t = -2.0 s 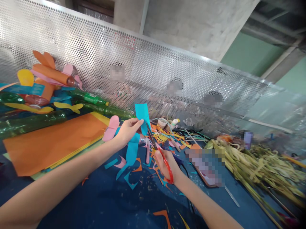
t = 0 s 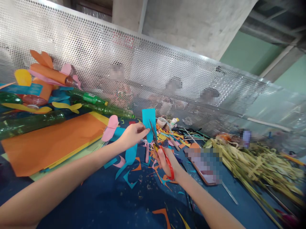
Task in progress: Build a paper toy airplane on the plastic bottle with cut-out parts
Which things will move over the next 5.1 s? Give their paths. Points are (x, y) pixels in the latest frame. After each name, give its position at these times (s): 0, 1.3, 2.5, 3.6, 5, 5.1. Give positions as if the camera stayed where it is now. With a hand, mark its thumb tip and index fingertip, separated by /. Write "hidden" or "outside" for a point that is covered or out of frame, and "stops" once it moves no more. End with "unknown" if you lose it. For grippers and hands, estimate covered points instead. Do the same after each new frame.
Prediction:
blue paper cut-out: (150, 123) (149, 126) (148, 127) (150, 127) (153, 134) (153, 134)
left hand: (150, 130)/(146, 137) (153, 131)/(151, 135) (155, 133)/(151, 140) (151, 127)/(149, 134) (152, 131)/(150, 139) (153, 132)/(150, 139)

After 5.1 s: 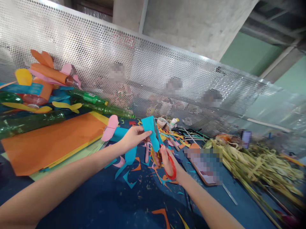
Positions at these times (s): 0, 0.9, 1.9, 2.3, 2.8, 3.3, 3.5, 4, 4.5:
blue paper cut-out: (153, 134) (153, 134) (150, 138) (151, 138) (151, 139) (149, 141) (146, 139) (142, 134) (139, 131)
left hand: (153, 132)/(150, 139) (153, 132)/(150, 139) (153, 130)/(153, 134) (153, 133)/(154, 137) (154, 131)/(154, 136) (153, 131)/(153, 135) (152, 129)/(151, 134) (150, 127)/(148, 133) (148, 126)/(147, 131)

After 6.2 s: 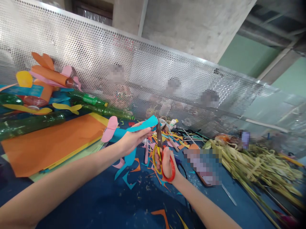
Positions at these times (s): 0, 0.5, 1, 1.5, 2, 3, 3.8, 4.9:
blue paper cut-out: (143, 126) (136, 127) (139, 131) (139, 131) (140, 131) (137, 126) (138, 121) (140, 120)
scissors with red and yellow handles: (160, 146) (155, 149) (156, 148) (157, 149) (158, 148) (156, 148) (154, 146) (153, 145)
left hand: (150, 129)/(151, 126) (147, 126)/(147, 128) (150, 131)/(149, 132) (153, 131)/(151, 134) (151, 132)/(150, 135) (148, 130)/(147, 137) (146, 129)/(144, 132) (146, 127)/(146, 129)
right hand: (164, 146)/(158, 159) (156, 150)/(151, 165) (158, 148)/(149, 161) (159, 147)/(151, 162) (159, 148)/(154, 160) (156, 149)/(155, 161) stops

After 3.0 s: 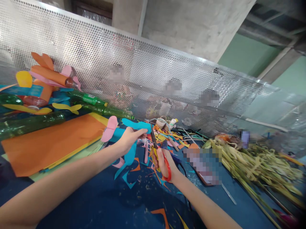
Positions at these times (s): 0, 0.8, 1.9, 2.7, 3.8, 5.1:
blue paper cut-out: (137, 125) (137, 121) (140, 119) (143, 121) (145, 124) (143, 124)
left hand: (148, 129)/(146, 137) (145, 128)/(143, 132) (146, 126)/(146, 129) (147, 127)/(146, 132) (149, 131)/(147, 136) (147, 127)/(146, 132)

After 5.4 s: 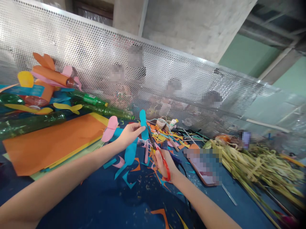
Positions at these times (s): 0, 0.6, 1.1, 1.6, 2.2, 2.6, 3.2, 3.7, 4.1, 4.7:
blue paper cut-out: (144, 124) (145, 126) (148, 129) (148, 130) (148, 130) (148, 130) (147, 130) (148, 130) stops
left hand: (147, 127)/(147, 132) (148, 128)/(147, 133) (150, 132)/(148, 138) (151, 133)/(149, 139) (150, 132)/(148, 138) (150, 132)/(149, 138) (150, 130)/(147, 136) (150, 131)/(146, 137) (152, 133)/(147, 139) (152, 133)/(147, 140)

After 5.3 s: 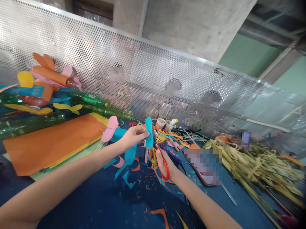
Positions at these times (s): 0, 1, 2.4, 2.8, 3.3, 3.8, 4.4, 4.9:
blue paper cut-out: (149, 132) (151, 134) (137, 146) (139, 156) (140, 158) (145, 153) stops
scissors with red and yellow handles: (156, 146) (158, 149) hidden (150, 162) (150, 165) (152, 160) stops
left hand: (152, 134)/(148, 136) (153, 136)/(149, 141) (138, 142)/(136, 152) (139, 151)/(136, 163) (142, 150)/(139, 156) (144, 145)/(142, 154) (145, 146)/(143, 156) (146, 147)/(146, 156)
right hand: (156, 149)/(151, 162) (159, 145)/(147, 155) unknown

